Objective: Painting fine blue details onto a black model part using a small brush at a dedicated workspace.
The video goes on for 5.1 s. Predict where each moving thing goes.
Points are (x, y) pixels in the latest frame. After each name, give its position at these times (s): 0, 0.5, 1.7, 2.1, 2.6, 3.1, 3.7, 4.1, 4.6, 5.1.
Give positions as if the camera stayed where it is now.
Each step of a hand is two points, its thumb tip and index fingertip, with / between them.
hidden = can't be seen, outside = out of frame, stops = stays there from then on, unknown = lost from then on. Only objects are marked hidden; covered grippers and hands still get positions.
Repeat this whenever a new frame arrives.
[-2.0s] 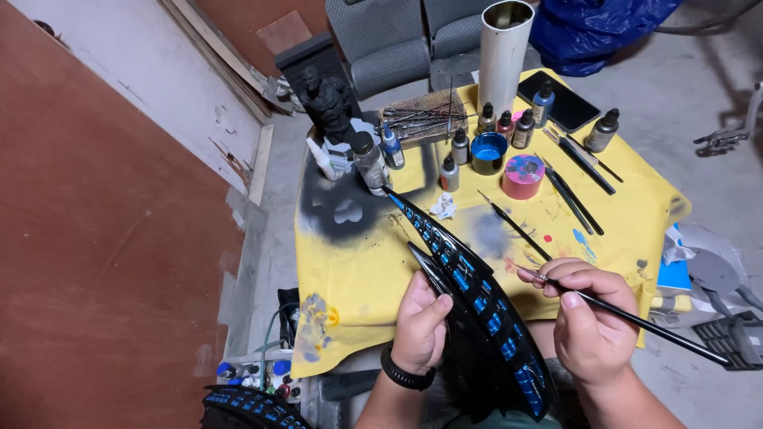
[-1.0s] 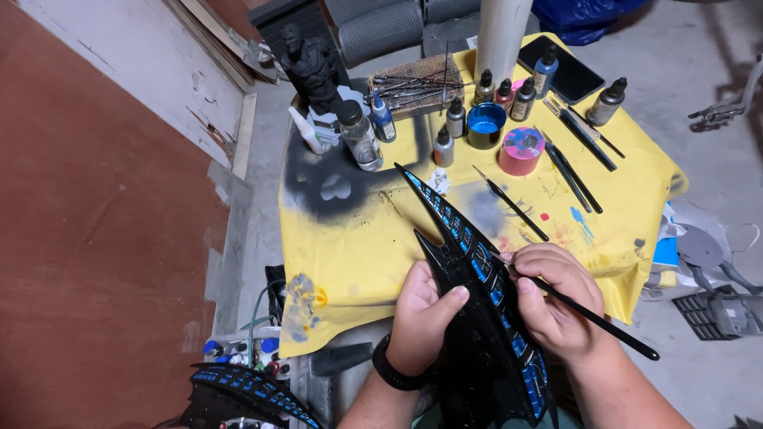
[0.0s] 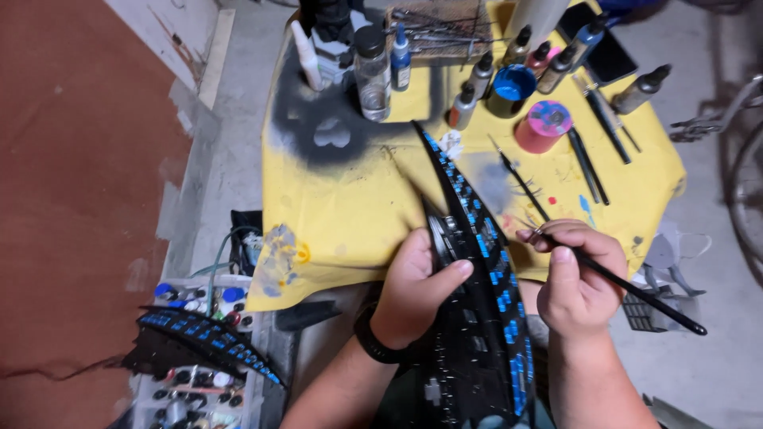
black model wing with blue details: (479, 280) (449, 241) (442, 246) (452, 247) (488, 275) (488, 286) stops
fine paintbrush with long black handle: (608, 274) (636, 135) (653, 171) (621, 226) (630, 304) (619, 324) (609, 318) (586, 325) (575, 324) (574, 322)
left hand: (467, 264)/(461, 231) (433, 227)/(428, 203) (420, 235)/(418, 197) (439, 257)/(430, 222) (472, 291)/(473, 245) (472, 302)/(474, 250) (475, 302)/(477, 262) (476, 302)/(480, 255) (477, 303)/(481, 254) (478, 304)/(480, 261)
right hand: (563, 247)/(562, 240) (607, 120)/(599, 125) (617, 147)/(625, 141) (574, 215)/(578, 210) (587, 287)/(593, 279) (580, 304)/(586, 298) (566, 294)/(573, 280) (543, 288)/(549, 278) (536, 281)/(540, 279) (535, 279)/(541, 279)

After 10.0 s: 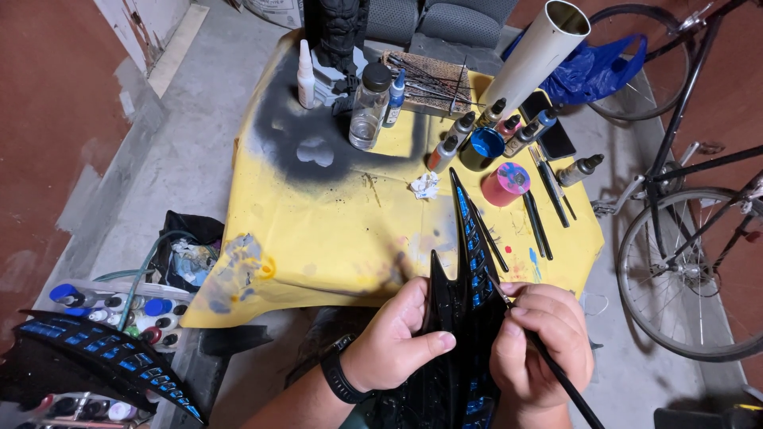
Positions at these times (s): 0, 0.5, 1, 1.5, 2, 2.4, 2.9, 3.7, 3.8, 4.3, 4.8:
fine paintbrush with long black handle: (547, 356) (548, 357) (548, 356) (572, 356) (595, 360) (563, 373) (555, 372) (549, 370) (550, 370) (575, 378) (629, 391)
left hand: (453, 337)/(460, 291) (453, 336)/(460, 295) (453, 337)/(461, 291) (453, 337)/(459, 292) (454, 338)/(461, 284) (451, 339)/(455, 285) (451, 340)/(457, 288) (450, 342)/(455, 286) (450, 342)/(456, 286) (450, 342)/(454, 284) (440, 334)/(423, 281)
right hand: (517, 314)/(518, 317) (516, 316)/(517, 317) (518, 313)/(517, 318) (538, 333)/(538, 319) (552, 334)/(553, 321) (524, 336)/(526, 327) (518, 332)/(526, 326) (518, 330)/(523, 328) (520, 334)/(525, 329) (538, 345)/(538, 335) (609, 390)/(615, 375)

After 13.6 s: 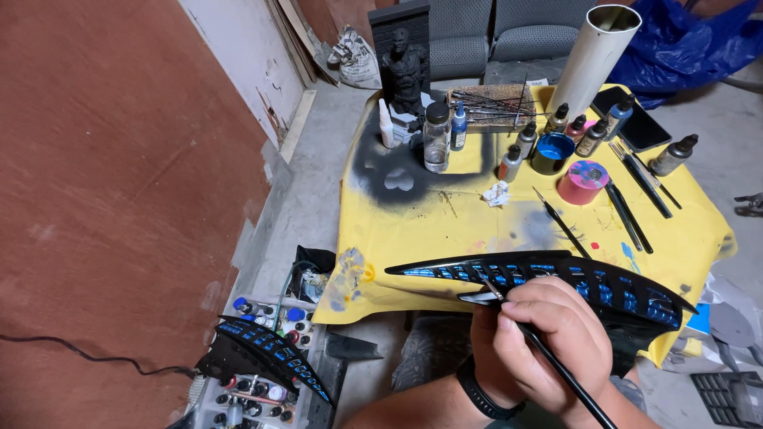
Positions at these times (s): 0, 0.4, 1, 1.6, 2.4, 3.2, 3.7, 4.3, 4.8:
black model wing with blue details: hidden (554, 279) (549, 269) (542, 260) (514, 289) (475, 267) (478, 268) (498, 290) (470, 293)
fine paintbrush with long black handle: (553, 359) (552, 357) (571, 347) (581, 343) (742, 326) (665, 157) (689, 162) (673, 294) (663, 302)
right hand: (502, 318)/(511, 309) (504, 319)/(514, 308) (522, 311)/(529, 302) (519, 286)/(527, 280) (725, 329)/(726, 308) (632, 159)/(634, 166) (655, 155)/(654, 163) (614, 275)/(616, 268) (619, 285)/(625, 284)

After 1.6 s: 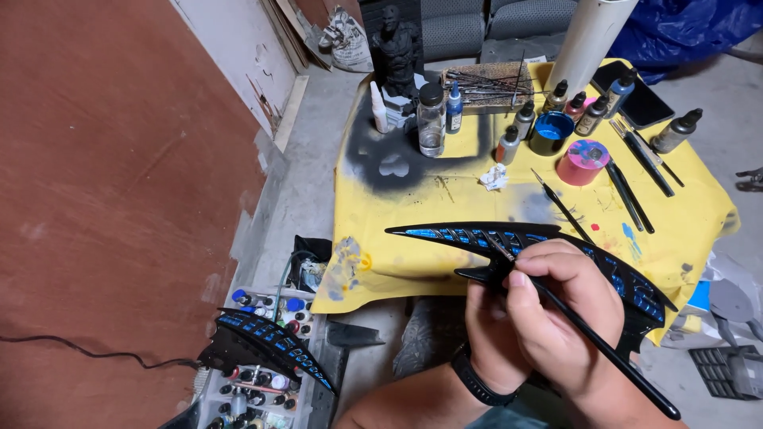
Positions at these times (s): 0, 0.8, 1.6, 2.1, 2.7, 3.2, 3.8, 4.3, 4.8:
black model wing with blue details: (542, 244) (514, 276) (474, 254) (476, 255) (498, 276) (469, 280) (446, 268) (450, 263) (447, 252)
fine paintbrush with long black handle: (584, 331) (753, 308) (670, 133) (696, 138) (680, 277) (668, 285) (613, 249) (597, 245) (592, 238)
left hand: (488, 269)/(511, 253) (481, 274)/(458, 244) (457, 246)/(439, 206) (467, 249)/(460, 207) (489, 272)/(503, 230) (471, 272)/(496, 240) (448, 250)/(469, 226) (451, 249)/(473, 222) (446, 247)/(473, 225)
right hand: (519, 274)/(528, 268) (735, 312)/(736, 291) (635, 137)/(638, 144) (660, 132)/(659, 139) (618, 258)/(620, 251) (623, 269)/(629, 267) (572, 235)/(578, 230) (557, 232)/(564, 225) (558, 229)/(563, 220)

